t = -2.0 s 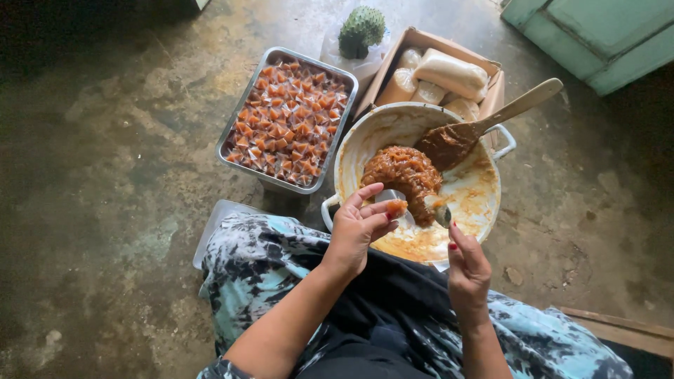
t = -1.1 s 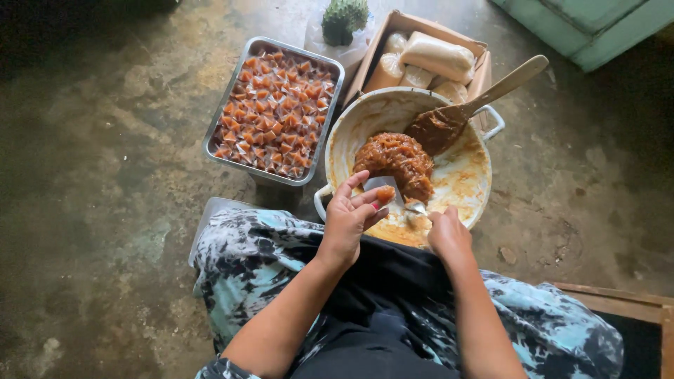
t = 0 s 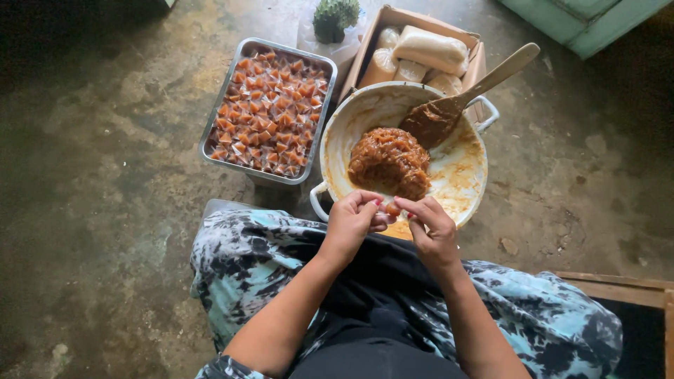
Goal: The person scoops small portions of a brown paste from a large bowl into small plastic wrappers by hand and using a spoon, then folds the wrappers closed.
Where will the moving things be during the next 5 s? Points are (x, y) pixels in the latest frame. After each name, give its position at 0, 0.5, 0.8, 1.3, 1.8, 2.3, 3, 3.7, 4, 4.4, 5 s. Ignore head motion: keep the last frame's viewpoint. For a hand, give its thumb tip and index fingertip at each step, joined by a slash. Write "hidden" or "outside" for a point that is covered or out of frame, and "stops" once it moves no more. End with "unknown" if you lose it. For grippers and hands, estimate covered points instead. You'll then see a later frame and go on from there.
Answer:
clear plastic wrapper with brown paste: (391, 210) (391, 208) (389, 210) (386, 205) (403, 215) (411, 222) (403, 222) (396, 210) (396, 225) (395, 220) (391, 206)
left hand: (378, 202)/(384, 197) (396, 220)/(399, 195) (397, 216)/(397, 196) (392, 211)/(388, 197) (397, 223)/(397, 201) (401, 230)/(404, 207) (400, 234)/(403, 212) (386, 209)/(390, 190) (390, 212)/(396, 209) (388, 205)/(391, 205) (380, 197)/(387, 188)
right hand: (411, 216)/(396, 199) (414, 217)/(404, 182) (407, 228)/(411, 206) (401, 219)/(404, 212) (413, 218)/(416, 213) (415, 222)/(417, 202) (419, 217)/(385, 185) (409, 212)/(406, 211) (407, 213)/(405, 218) (406, 200)/(403, 211) (397, 212)/(397, 195)

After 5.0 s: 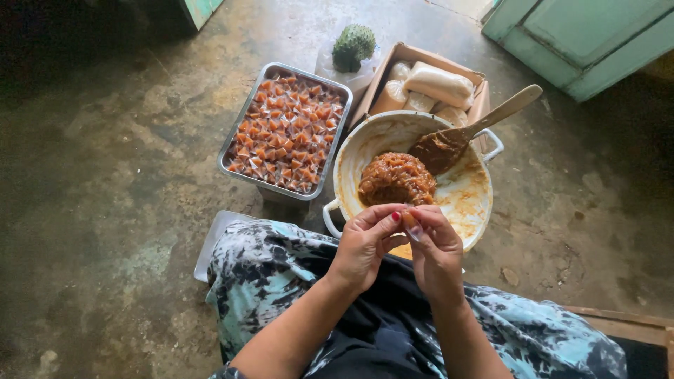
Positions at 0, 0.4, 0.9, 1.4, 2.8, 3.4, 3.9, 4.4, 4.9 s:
clear plastic wrapper with brown paste: (409, 222) (410, 223) (418, 222) (459, 232) (519, 253) (511, 253) (523, 255) (497, 243) (472, 223)
left hand: (400, 212)/(406, 205) (404, 216)/(408, 209) (413, 226)/(414, 215) (456, 242)/(460, 231) (500, 257)/(509, 249) (497, 255)/(503, 252) (510, 266)/(511, 261) (483, 240)/(492, 236) (462, 226)/(454, 205)
right hand: (414, 229)/(415, 212) (420, 227)/(418, 210) (429, 226)/(425, 216) (462, 241)/(466, 237) (533, 269)/(526, 263) (523, 263)/(527, 261) (535, 273)/(535, 268) (528, 249)/(501, 236) (486, 229)/(491, 221)

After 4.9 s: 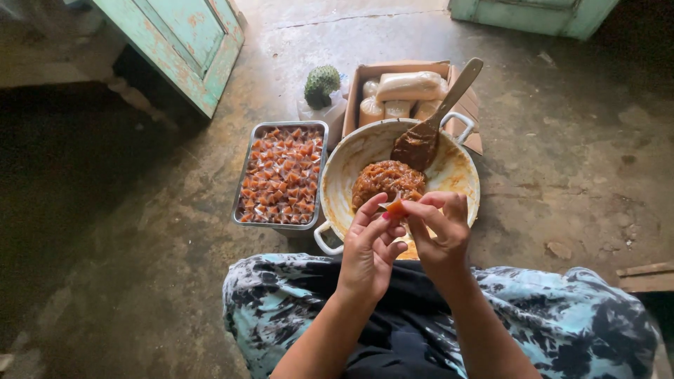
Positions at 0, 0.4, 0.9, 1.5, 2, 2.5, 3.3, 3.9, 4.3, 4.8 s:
small metal spoon: (354, 246) (354, 246) (354, 246) (354, 246) (406, 234) (385, 220) (354, 200) (349, 206) stops
clear plastic wrapper with brown paste: (396, 208) (402, 222) (406, 228) (359, 218) (256, 159) hidden hidden hidden hidden hidden
left hand: (389, 214)/(386, 196) (396, 225)/(395, 214) (403, 238)/(401, 232) (352, 217)/(351, 208) (258, 156)/(248, 156) (268, 176)/(265, 164) (275, 174)/(280, 164) (318, 234)/(303, 221) (341, 255)/(322, 243) (339, 253)/(321, 243)
right hand: (407, 211)/(403, 202) (415, 222)/(408, 215) (414, 238)/(412, 233) (394, 211)/(398, 200) (441, 233)/(448, 231) (428, 231)/(432, 231) (405, 223)/(393, 207) (400, 228)/(392, 214) (409, 232)/(399, 216) (408, 224)/(400, 214)

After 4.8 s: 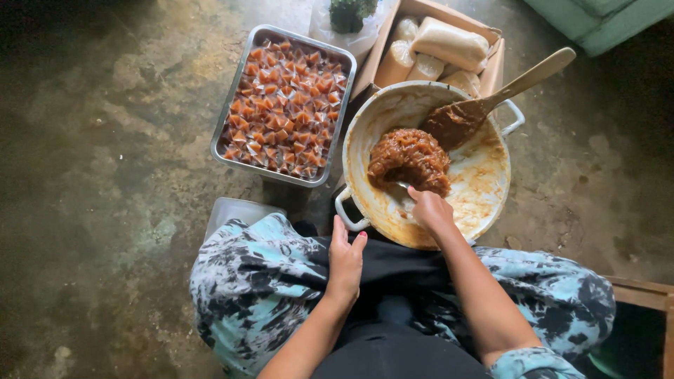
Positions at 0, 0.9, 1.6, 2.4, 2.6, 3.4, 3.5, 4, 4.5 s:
small metal spoon: (404, 186) (404, 192) (405, 194) (413, 188) (413, 193) (411, 203) (405, 202) (410, 200) (408, 211)
left hand: (368, 230)/(337, 210) (377, 231)/(341, 206) (376, 231)/(342, 206) (377, 231)/(346, 206) (377, 231)/(346, 206) (378, 232)/(348, 206) (379, 231)/(349, 206) (377, 231)/(348, 206) (382, 238)/(356, 204)
right hand: (421, 203)/(409, 189) (426, 207)/(411, 196) (425, 206)/(411, 197) (429, 208)/(418, 194) (423, 209)/(415, 197) (427, 218)/(415, 207) (414, 218)/(407, 207) (422, 214)/(416, 204) (425, 219)/(414, 216)

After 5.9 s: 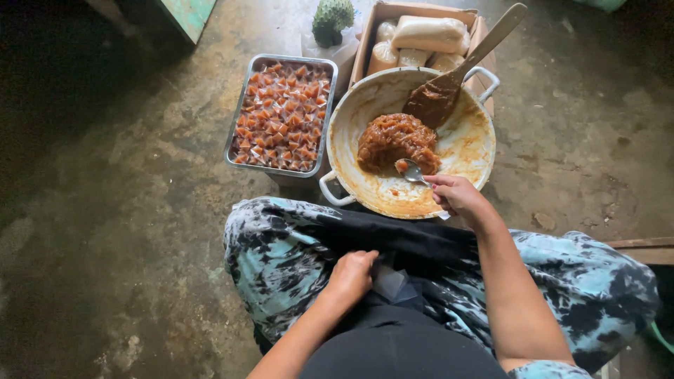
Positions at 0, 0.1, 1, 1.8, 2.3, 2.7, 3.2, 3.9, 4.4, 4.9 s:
small metal spoon: (419, 178) (420, 178) (397, 185) (395, 174) (394, 175) (394, 174) (437, 157) (390, 157) stops
clear plastic wrapper with brown paste: hidden hidden (377, 273) (386, 165) (388, 166) (386, 169) (369, 165) (365, 169) (368, 165) (383, 172)
left hand: (371, 268)/(377, 261) (359, 262)/(373, 246) (362, 266)/(374, 257) (379, 181)/(373, 152) (382, 185)/(375, 155) (381, 185)/(374, 155) (366, 179)/(350, 154) (354, 180)/(344, 161) (360, 179)/(348, 160) (368, 174)/(367, 166)
right hand: (435, 187)/(426, 178) (437, 188)/(428, 178) (422, 202)/(410, 184) (423, 205)/(418, 186) (420, 208)/(418, 189) (418, 211)/(415, 195) (456, 184)/(453, 169) (429, 226)/(446, 234) (444, 178)/(446, 169) (391, 180)/(390, 169)

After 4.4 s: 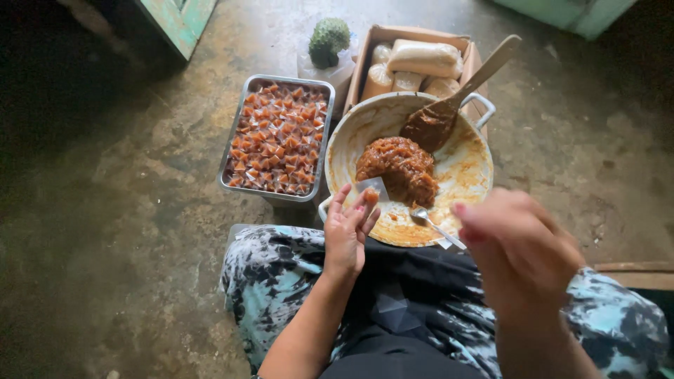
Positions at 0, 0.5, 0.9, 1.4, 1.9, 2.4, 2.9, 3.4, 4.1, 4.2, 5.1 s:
clear plastic wrapper with brown paste: (370, 194) (384, 200) (388, 213) (396, 205) (399, 209) (400, 211) (412, 225) (411, 227) (399, 222) (401, 225) (395, 207)
left hand: (362, 208)/(348, 187) (369, 202)/(368, 193) (377, 208)/(380, 205) (389, 221)/(393, 194) (396, 212)/(397, 199) (395, 215)/(395, 197) (400, 226)/(406, 212) (407, 229)/(411, 215) (394, 212)/(400, 198) (395, 213)/(401, 208) (385, 197)/(388, 189)
right hand: (462, 225)/(464, 216) (393, 208)/(391, 197) (404, 214)/(393, 203) (414, 213)/(403, 192) (412, 220)/(416, 212) (419, 216)/(426, 206) (419, 215)/(392, 190) (425, 220)/(393, 191) (412, 212)/(408, 216) (414, 211)/(409, 216) (400, 213)/(401, 189)

